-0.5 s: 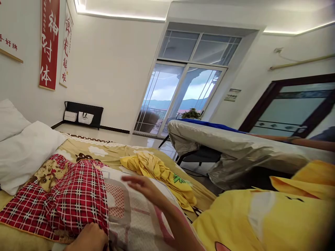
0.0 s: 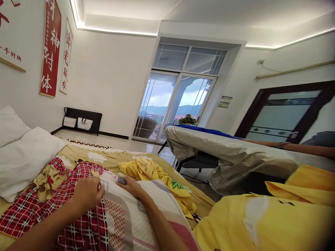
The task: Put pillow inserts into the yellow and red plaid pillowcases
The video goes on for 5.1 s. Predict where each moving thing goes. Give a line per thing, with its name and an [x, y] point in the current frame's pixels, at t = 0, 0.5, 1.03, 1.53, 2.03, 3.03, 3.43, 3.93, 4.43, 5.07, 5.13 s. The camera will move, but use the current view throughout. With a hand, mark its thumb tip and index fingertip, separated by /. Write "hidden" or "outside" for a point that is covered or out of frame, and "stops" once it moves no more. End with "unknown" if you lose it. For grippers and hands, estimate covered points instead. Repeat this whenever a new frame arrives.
patterned pillow insert: [135, 218] [135, 220] [136, 221] [134, 220] [135, 220] [131, 213] [133, 207] [130, 222] [127, 219] [134, 224] [134, 224]
red plaid pillowcase: [63, 199] [61, 208] [61, 204] [66, 203] [64, 203] [65, 198] [62, 195] [59, 208] [59, 201] [61, 204] [61, 204]
left hand: [103, 189]/[99, 192] [101, 168]/[100, 168] [102, 169]/[102, 171] [109, 166]/[106, 170] [101, 170]/[100, 170] [101, 231]/[94, 227] [98, 214]/[101, 214] [109, 246]/[108, 250] [108, 220]/[101, 224] [109, 172]/[107, 176] [112, 171]/[111, 174]

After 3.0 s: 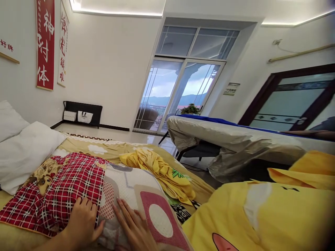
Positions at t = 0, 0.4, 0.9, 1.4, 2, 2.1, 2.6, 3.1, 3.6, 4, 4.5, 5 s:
patterned pillow insert: [131, 202] [133, 196] [130, 211] [127, 207] [134, 212] [134, 212] [122, 200] [82, 177] [85, 180] [85, 182] [80, 185] [81, 187]
red plaid pillowcase: [65, 190] [63, 187] [60, 199] [59, 193] [62, 196] [62, 196] [95, 138] [101, 136] [105, 142] [91, 137] [83, 137] [84, 138]
left hand: [101, 219]/[95, 216] [98, 204]/[102, 204] [110, 233]/[109, 237] [108, 209]/[101, 213] [109, 164]/[107, 167] [112, 162]/[111, 165] [148, 154]/[146, 154] [105, 176]/[105, 175] [74, 144]/[78, 140] [63, 153]/[65, 147] [56, 158]/[58, 159] [66, 166]/[70, 169]
right hand: [121, 236]/[113, 205] [117, 202]/[107, 197] [123, 209]/[117, 201] [111, 182]/[113, 182] [119, 182]/[115, 184] [118, 180]/[114, 183] [134, 164]/[131, 164] [104, 172]/[102, 174] [105, 178]/[104, 181] [119, 175]/[120, 172] [109, 157]/[113, 150] [112, 161]/[112, 151]

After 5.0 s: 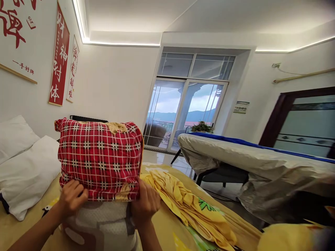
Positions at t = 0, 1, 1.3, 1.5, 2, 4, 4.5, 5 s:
patterned pillow insert: [99, 220] [95, 228] [97, 230] [95, 233] [92, 245] [91, 241] [95, 215] [86, 218]
red plaid pillowcase: [100, 159] [108, 176] [107, 169] [104, 168] [93, 170] [104, 176] [111, 147] [94, 180]
left hand: [82, 191]/[86, 195] [71, 193]/[72, 197] [67, 193]/[70, 198] [64, 198]/[67, 203] [54, 127]/[56, 134] [67, 148]/[72, 148] [79, 144]/[82, 149] [68, 190]/[71, 179]
right hand: [133, 188]/[132, 176] [125, 217]/[119, 212] [157, 195]/[152, 180] [161, 169]/[144, 163] [142, 131]/[136, 141] [146, 165]/[133, 161] [132, 154]/[130, 159] [113, 203]/[114, 194]

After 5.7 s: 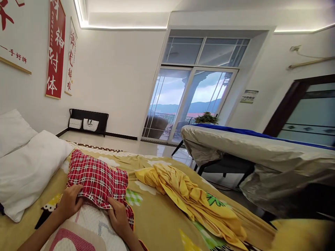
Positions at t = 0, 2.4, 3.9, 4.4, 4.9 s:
patterned pillow insert: [86, 227] outside [93, 205] [87, 233] [83, 227]
red plaid pillowcase: [98, 179] [99, 198] [86, 166] [83, 174] [85, 173]
left hand: [78, 196]/[84, 188] [73, 215]/[82, 213] [72, 184]/[74, 184] [47, 199]/[46, 197] outside/[130, 237]
right hand: [110, 207]/[108, 209] outside [91, 203]/[88, 191] outside/[68, 230] unknown

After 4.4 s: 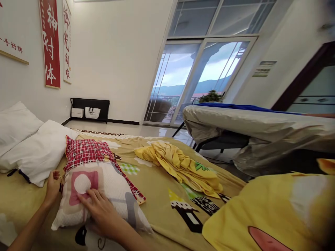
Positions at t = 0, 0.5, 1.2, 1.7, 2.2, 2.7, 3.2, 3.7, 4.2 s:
patterned pillow insert: [97, 190] [93, 188] [91, 184] [85, 167] [87, 179] [85, 178] [98, 174] [97, 177] [104, 172]
red plaid pillowcase: [90, 152] [91, 152] [93, 151] [95, 150] [93, 150] [95, 149] [89, 148] [92, 147] [94, 146]
left hand: [63, 171]/[62, 171] [125, 226]/[129, 191] [113, 200]/[118, 186] [99, 165]/[100, 164] [87, 197]/[96, 181] [76, 185]/[88, 173] [88, 169]/[92, 164] [72, 162]/[72, 158] [77, 156]/[79, 155]

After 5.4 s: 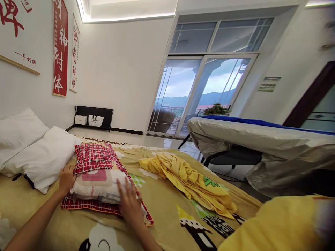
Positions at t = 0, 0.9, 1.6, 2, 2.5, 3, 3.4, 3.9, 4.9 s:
patterned pillow insert: [100, 184] [98, 180] [98, 175] [114, 154] [100, 192] [99, 191] [98, 178] [103, 168] [104, 192]
red plaid pillowcase: [96, 158] [96, 160] [98, 154] [112, 189] [102, 164] [101, 163] [102, 159] [100, 203] [100, 171]
left hand: [73, 171]/[77, 164] [114, 172]/[113, 175] [83, 171]/[84, 163] [83, 157]/[85, 151] [74, 194]/[77, 177] [71, 187]/[84, 176] [104, 197]/[106, 175] [98, 167]/[100, 166] [92, 198]/[88, 200]
right hand: [124, 200]/[114, 180] [107, 176]/[103, 172] [117, 177]/[116, 164] [144, 168]/[139, 161] [129, 202]/[127, 184] [128, 203]/[113, 189] [109, 182]/[107, 173] [111, 196]/[107, 192] [108, 221]/[107, 217]

